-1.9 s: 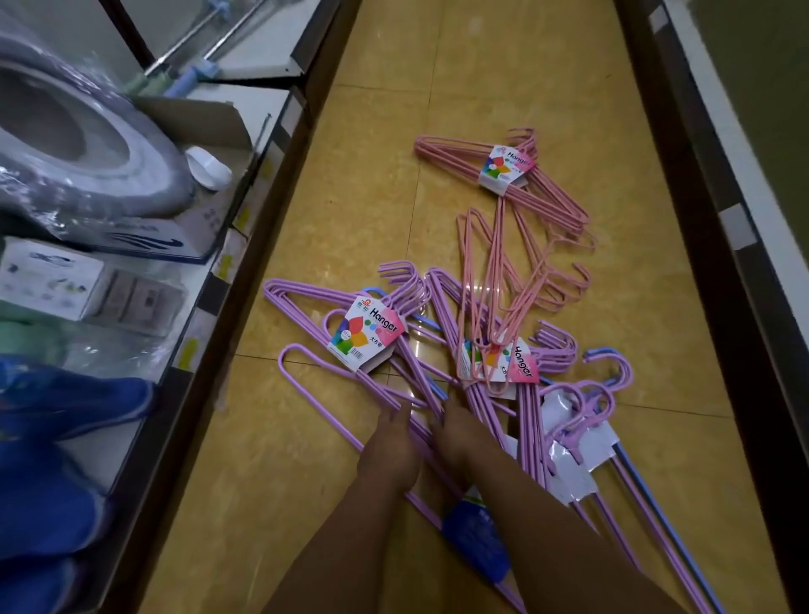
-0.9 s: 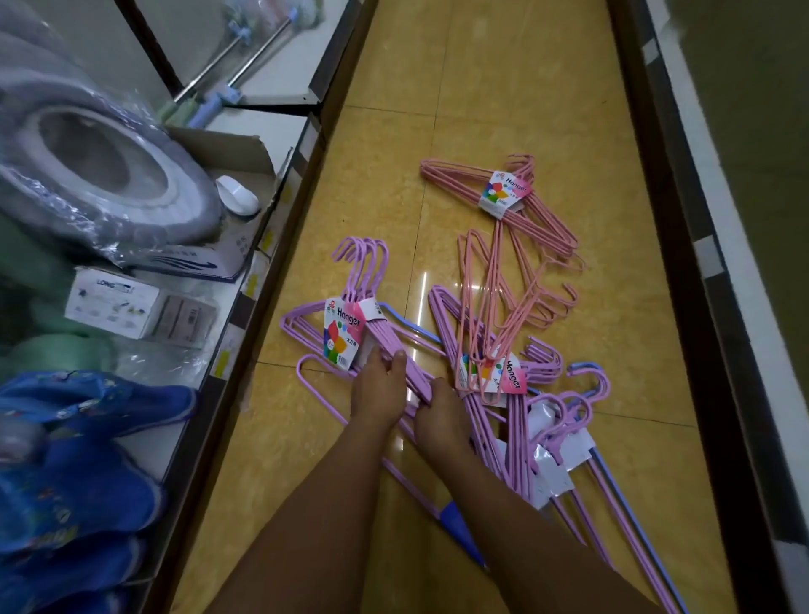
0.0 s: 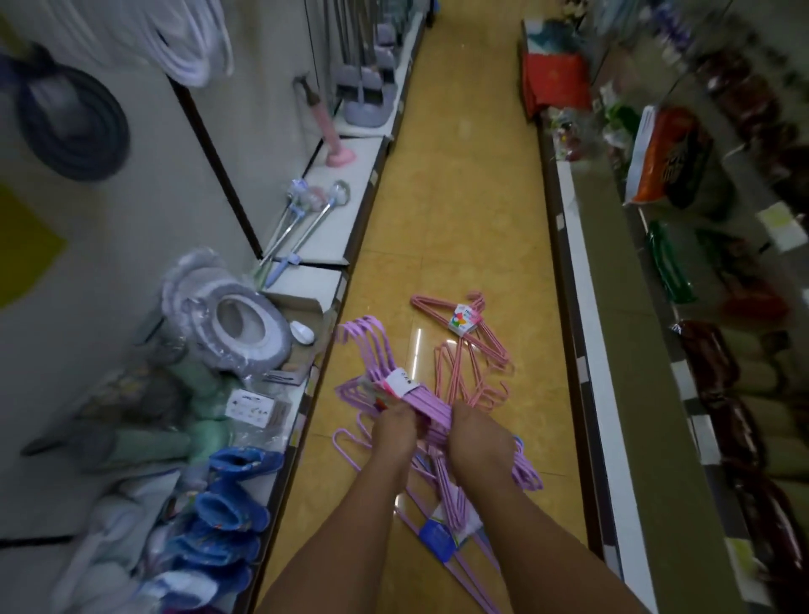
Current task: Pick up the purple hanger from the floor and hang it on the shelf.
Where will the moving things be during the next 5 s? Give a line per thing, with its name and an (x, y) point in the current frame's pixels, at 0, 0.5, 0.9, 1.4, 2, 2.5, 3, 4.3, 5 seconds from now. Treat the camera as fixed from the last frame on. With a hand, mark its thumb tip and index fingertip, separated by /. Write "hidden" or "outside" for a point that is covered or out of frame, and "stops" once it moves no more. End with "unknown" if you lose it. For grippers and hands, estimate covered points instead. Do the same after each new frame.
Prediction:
purple hanger bundle with label: (398, 399) (378, 426) (365, 436) (329, 411) outside hidden hidden hidden hidden
left hand: (410, 414)/(424, 415) (374, 328)/(338, 351) (302, 340)/(315, 368) (252, 463)/(242, 419) outside unknown
right hand: (460, 419)/(454, 410) (479, 442)/(466, 426) (416, 427)/(404, 385) (420, 361)/(377, 338) outside unknown

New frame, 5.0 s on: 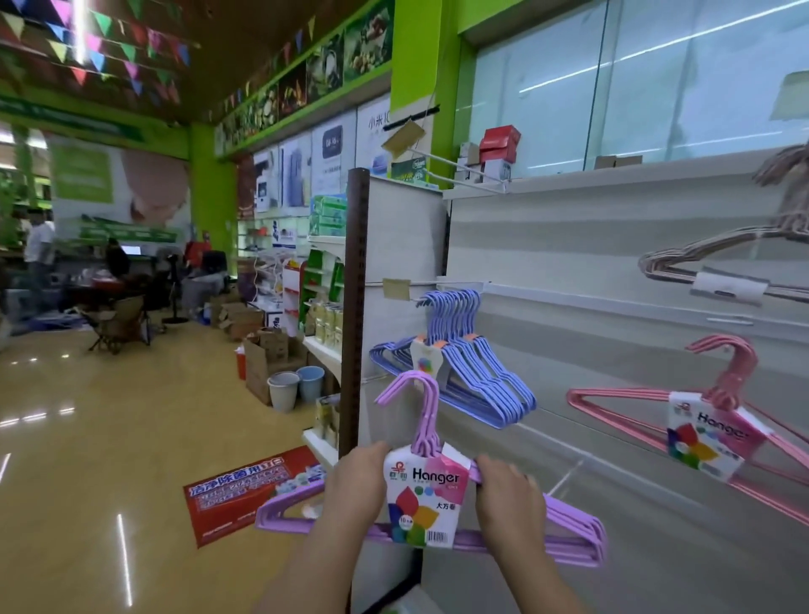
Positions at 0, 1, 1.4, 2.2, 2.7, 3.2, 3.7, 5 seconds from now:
purple hanger bundle with label: (427, 494) (424, 262) (444, 253) (494, 253) (495, 247) (493, 248) (489, 244) (494, 257)
metal display hook with price tag: (436, 158) (436, 158) (436, 158) (433, 143) (438, 140) (442, 142) (446, 142) (438, 146)
left hand: (390, 458)/(394, 465) (393, 242)/(400, 227) (402, 228)/(409, 212) (463, 188)/(442, 151) (460, 183)/(456, 161) (456, 185)/(459, 163) (457, 184)/(462, 162) (464, 184)/(465, 160)
right hand: (485, 477)/(472, 477) (470, 254)/(468, 253) (490, 250)/(486, 250) (525, 250)/(519, 252) (527, 244)/(520, 246) (524, 242)/(517, 245) (520, 237)/(512, 241) (525, 249)/(522, 248)

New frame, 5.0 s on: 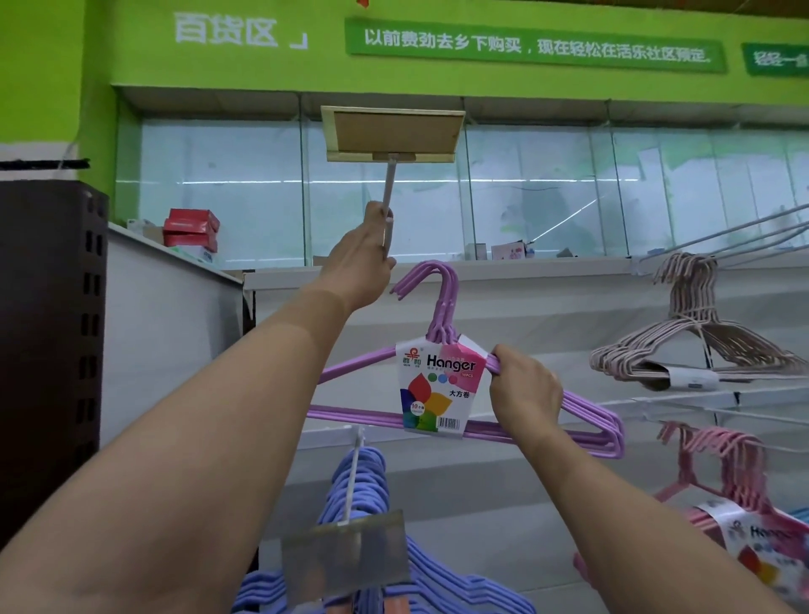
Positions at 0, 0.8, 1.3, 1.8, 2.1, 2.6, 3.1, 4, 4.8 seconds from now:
purple hanger bundle with label: (439, 382) (411, 342) (390, 363) (387, 373) (394, 368) (379, 368) (386, 374) stops
metal display hook with price tag: (391, 171) (385, 190) (385, 190) (385, 190) (385, 190) (385, 190) (385, 190) (385, 190) hidden
left hand: (387, 258)/(387, 215) (359, 268)/(362, 236) (385, 302)/(374, 327) (372, 331)/(362, 341) (371, 333)/(369, 329) (348, 339)/(349, 323) (314, 397)/(306, 358) outside outside
right hand: (512, 364)/(496, 363) (488, 330)/(473, 333) (458, 335)/(443, 338) (416, 347)/(422, 335) (424, 335)/(424, 340) (414, 345)/(423, 347) (440, 398)/(450, 349) outside unknown

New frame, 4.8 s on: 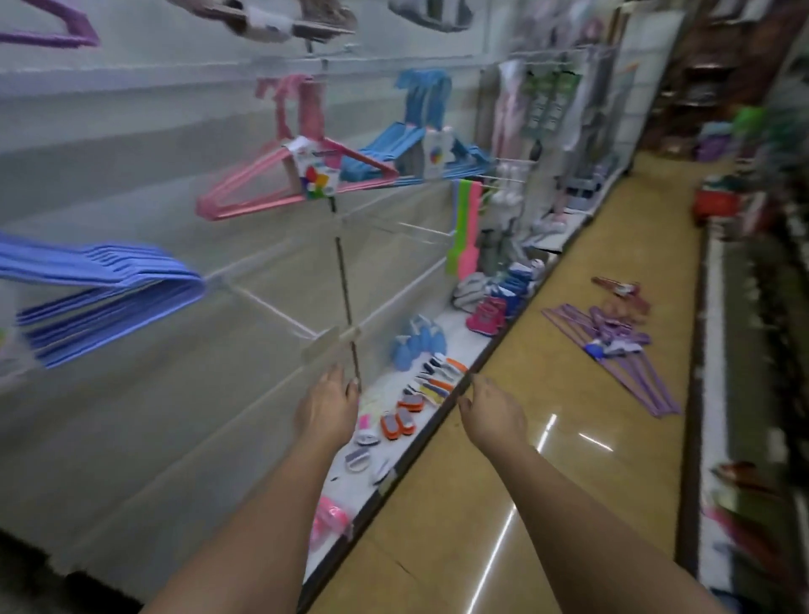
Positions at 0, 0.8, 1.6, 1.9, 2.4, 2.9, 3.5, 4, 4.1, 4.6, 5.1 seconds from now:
left hand: (350, 377)/(336, 361) (645, 348)/(622, 337) (625, 271)/(614, 265) (629, 259)/(617, 254) (651, 238)/(638, 235) (640, 231)/(630, 231) (623, 275)/(614, 275) (608, 319)/(603, 317) (609, 325)/(602, 321) (605, 329)/(596, 324) (607, 317)/(603, 319)
right hand: (461, 390)/(469, 378) (716, 385)/(725, 382) (680, 287)/(691, 288) (683, 270)/(694, 270) (695, 247)/(704, 248) (679, 238)/(685, 239) (648, 280)/(653, 280) (616, 325)/(619, 328) (613, 330)/(616, 335) (609, 331)/(609, 340) (608, 322)/(613, 329)

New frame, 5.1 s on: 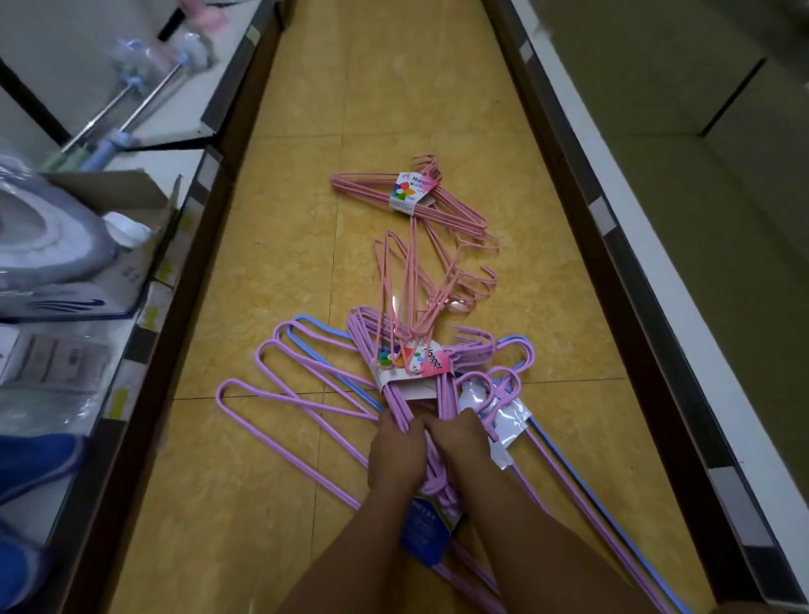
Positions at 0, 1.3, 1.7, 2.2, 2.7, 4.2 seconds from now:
purple hanger bundle with label: (415, 367) (437, 404) (432, 389) (407, 310) hidden hidden
left hand: (415, 416)/(404, 410) (390, 390)/(385, 372) (383, 367)/(389, 352) (278, 249)/(305, 237) unknown
right hand: (425, 416)/(447, 423) (514, 414)/(503, 382) (507, 381)/(497, 352) (437, 149)/(498, 52) unknown

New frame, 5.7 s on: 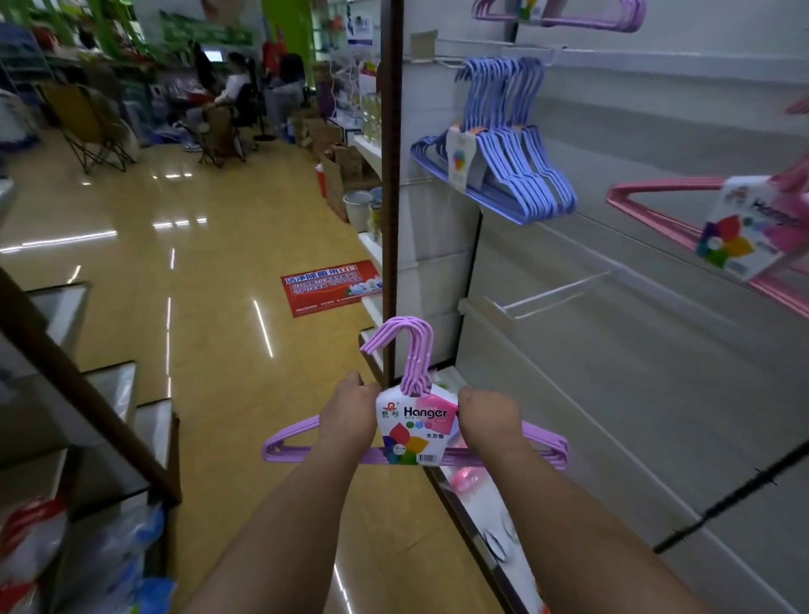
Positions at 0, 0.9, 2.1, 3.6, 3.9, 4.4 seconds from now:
purple hanger bundle with label: (416, 425) (351, 259) (441, 6) outside outside outside
left hand: (380, 401)/(378, 398) (318, 243)/(329, 232) outside outside outside outside
right hand: (475, 404)/(468, 398) (390, 245)/(390, 242) outside outside outside outside

